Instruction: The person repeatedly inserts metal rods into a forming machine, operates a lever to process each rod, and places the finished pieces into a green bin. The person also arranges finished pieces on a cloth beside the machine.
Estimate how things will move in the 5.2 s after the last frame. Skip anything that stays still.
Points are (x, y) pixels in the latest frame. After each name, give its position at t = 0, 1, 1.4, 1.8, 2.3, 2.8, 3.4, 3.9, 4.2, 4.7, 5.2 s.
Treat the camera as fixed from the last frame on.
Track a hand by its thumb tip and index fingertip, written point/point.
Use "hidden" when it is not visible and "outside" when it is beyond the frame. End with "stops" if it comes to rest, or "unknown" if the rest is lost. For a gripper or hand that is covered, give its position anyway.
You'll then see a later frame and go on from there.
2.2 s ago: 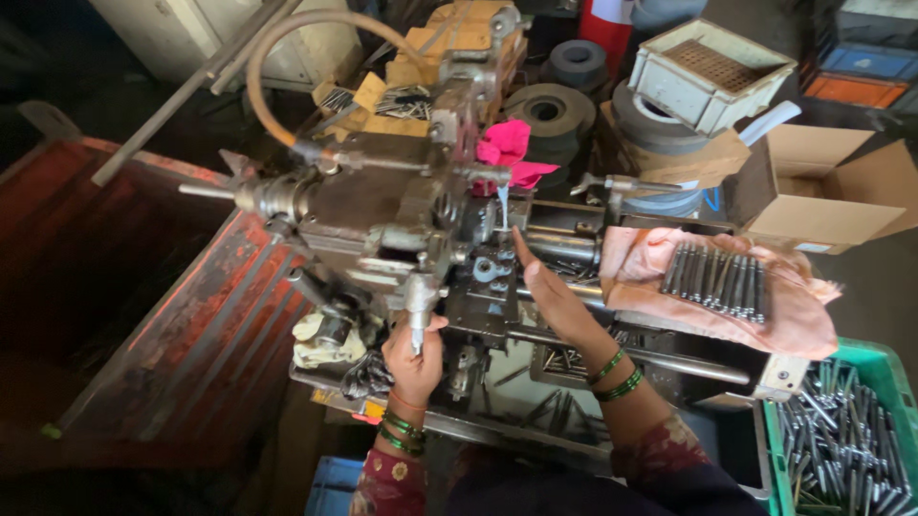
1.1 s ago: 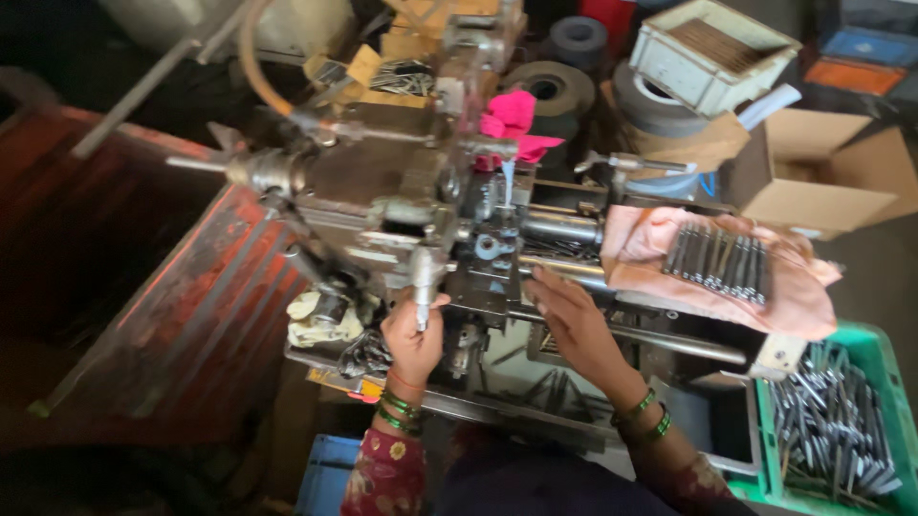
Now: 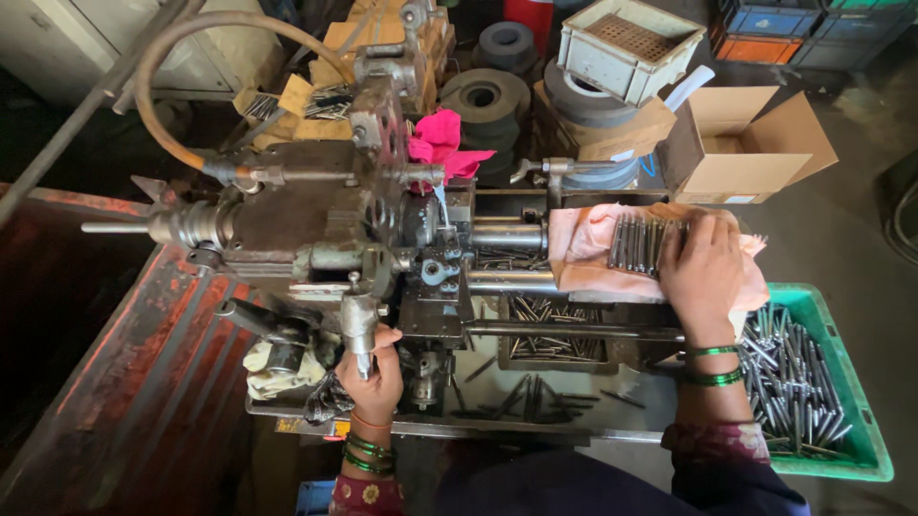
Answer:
steel rod: hidden (498, 225) (519, 240) (517, 246) stops
right hand: (671, 229)/(692, 223) (502, 233)/(497, 225) (514, 224)/(507, 218) (509, 232)/(507, 227) (506, 233)/(503, 231) stops

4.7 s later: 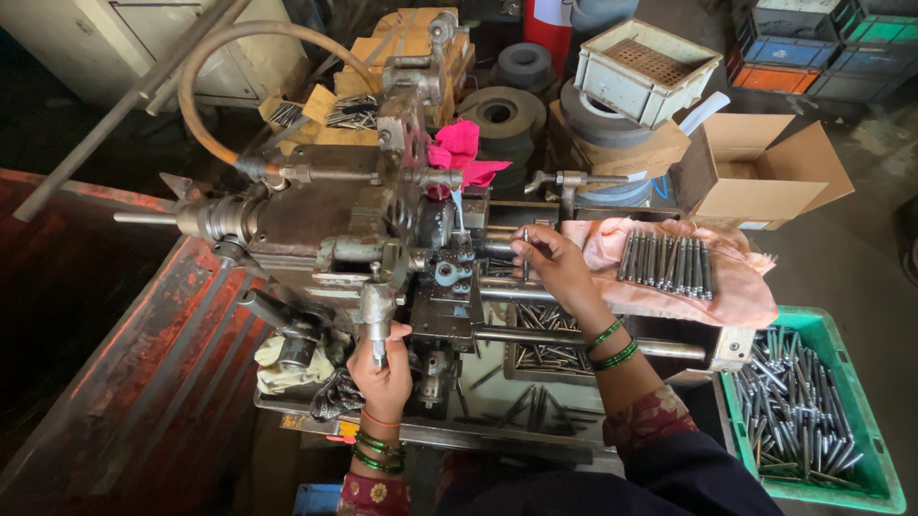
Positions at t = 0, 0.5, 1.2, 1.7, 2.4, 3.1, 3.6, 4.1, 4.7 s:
steel rod: (525, 257) (525, 254) (525, 251) (489, 251) (500, 240) (512, 228) (476, 229) (463, 230) (465, 230)
right hand: (515, 245)/(512, 243) (515, 243)/(512, 240) (516, 240)/(515, 239) (472, 227)/(478, 239) (470, 233)/(466, 230) (532, 223)/(528, 224) (503, 224)/(492, 220) (483, 244)/(472, 218) (492, 268)/(475, 234)

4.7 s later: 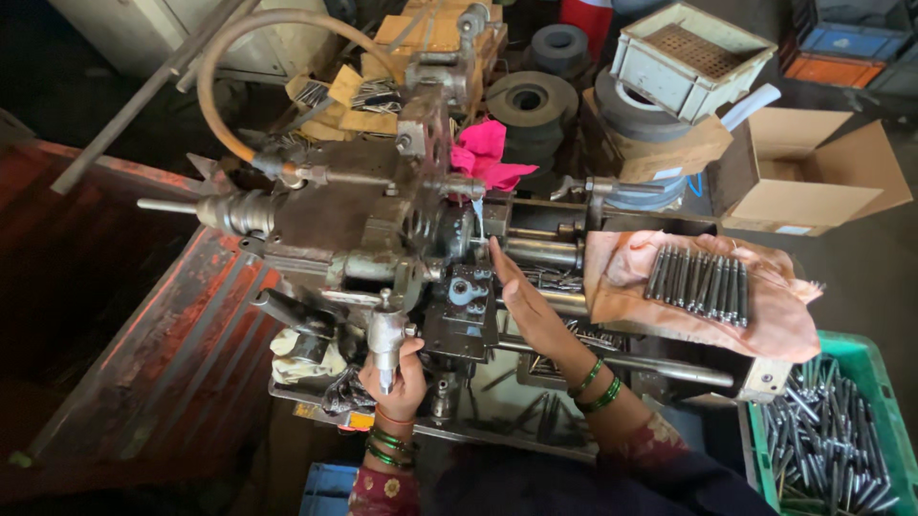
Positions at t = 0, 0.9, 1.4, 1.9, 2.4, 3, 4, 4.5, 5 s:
metal machine lever: (386, 367) (385, 360) (377, 359) (370, 357) (356, 357) (333, 347) (327, 345) (331, 346) (334, 347)
steel rod: (483, 241) (475, 242) (467, 244) (460, 243) hidden hidden hidden hidden hidden
bunch of steel rods: hidden hidden hidden hidden hidden hidden (826, 463) (860, 489) (845, 462)
left hand: (404, 346)/(415, 338) (409, 356)/(411, 353) (408, 359)/(410, 356) (407, 365)/(413, 357) (382, 351)/(397, 354) (353, 343)/(361, 339) (344, 337)/(355, 339) (359, 340)/(364, 336) (353, 337)/(362, 340)
right hand: (509, 284)/(494, 244) (504, 282)/(490, 248) (490, 282)/(481, 249) (486, 284)/(480, 250) (517, 343)/(509, 313) (835, 461)/(837, 455) (809, 481)/(839, 447) (886, 470)/(868, 475) (839, 440)/(850, 447)

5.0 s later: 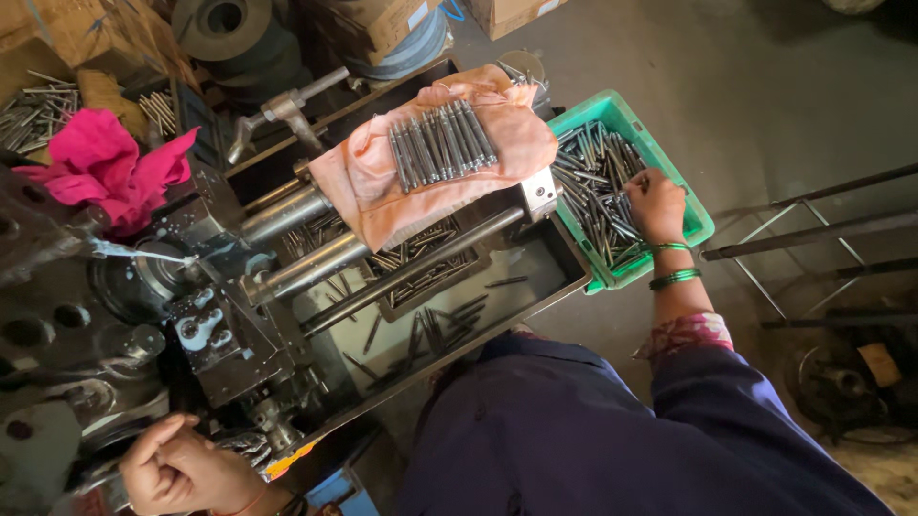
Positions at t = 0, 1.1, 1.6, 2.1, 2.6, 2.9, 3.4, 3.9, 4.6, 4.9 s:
bunch of steel rods: (635, 192) (631, 196) (619, 191) (603, 196) (614, 188) (628, 182) (589, 198) (625, 186) (632, 188) (607, 189)
right hand: (625, 179)/(634, 178) (623, 187)/(632, 189) (608, 179)/(608, 179) (588, 175)/(595, 177) (600, 174)/(607, 177) (640, 152)/(632, 160) (569, 193)/(588, 196) (623, 189)/(610, 169) (643, 181)/(623, 150) (591, 175)/(584, 173)

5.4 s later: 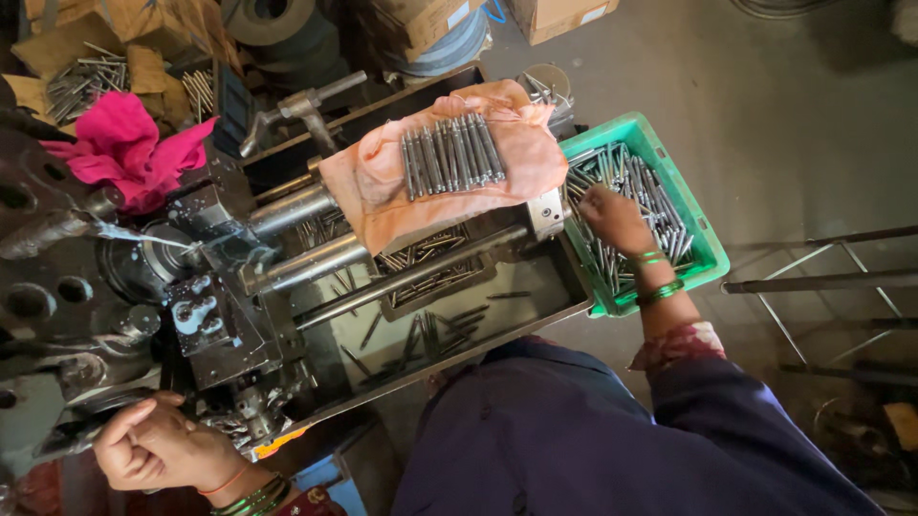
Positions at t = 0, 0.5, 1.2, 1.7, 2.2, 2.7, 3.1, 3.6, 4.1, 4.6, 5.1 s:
metal machine lever: (118, 433) (116, 431) (120, 436) (125, 434) (150, 436) (181, 433) (179, 424) (177, 421) (181, 408) stops
bunch of steel rods: (594, 208) (608, 221) (640, 229) (618, 210) (600, 196) (429, 125) (410, 140) hidden hidden hidden hidden
steel rod: hidden hidden hidden hidden hidden hidden hidden (366, 161) (234, 193) (245, 208) (231, 213)
left hand: (131, 409)/(147, 406) (128, 407)/(142, 408) (133, 403)/(150, 405) (143, 409)/(156, 402) (170, 392)/(178, 390) (189, 396)/(206, 387) (187, 393)/(187, 386) (189, 388)/(181, 385) (184, 389)/(189, 397) (192, 386)/(190, 385) (188, 386)/(188, 384)
right hand: (580, 204)/(585, 205) (595, 203)/(607, 213) (652, 201)/(641, 206) (644, 172)/(643, 178) (661, 167)/(616, 171) (421, 116)/(441, 105) (387, 148)/(416, 122) (349, 159)/(346, 149) (212, 233)/(219, 228) (253, 217)/(245, 215) (259, 194)/(250, 193)

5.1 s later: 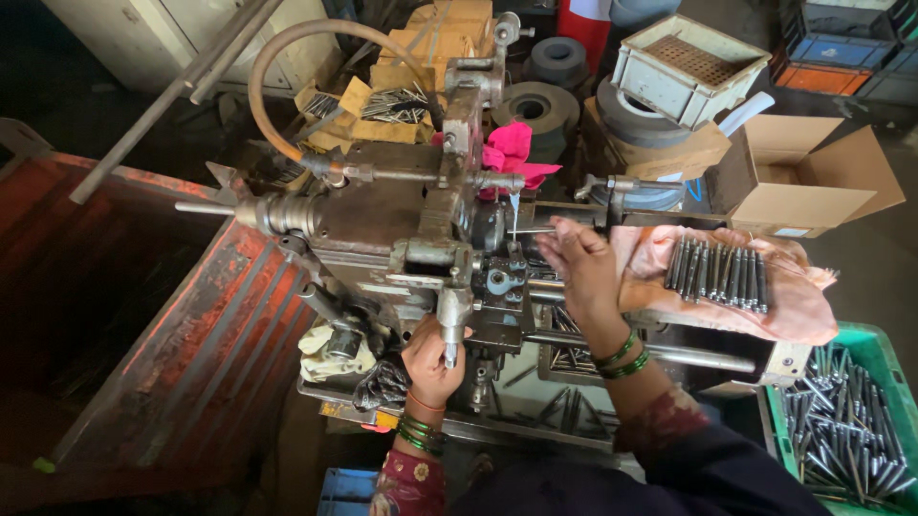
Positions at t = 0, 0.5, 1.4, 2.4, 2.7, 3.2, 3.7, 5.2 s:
metal machine lever: (439, 344) (440, 343) (440, 345) (425, 360) (419, 361) (419, 358) (422, 348) (424, 350)
left hand: (454, 331)/(463, 329) (455, 332)/(464, 329) (453, 333)/(462, 330) (439, 341)/(451, 334) (437, 339)/(452, 334) (435, 332)/(451, 331) stops
right hand: (565, 228)/(553, 225) (541, 239)/(532, 231) (565, 163)/(518, 138) (579, 286)/(567, 267) (668, 289)/(684, 248) (686, 304)/(700, 236) (691, 303)/(698, 234) (621, 240)/(618, 227)

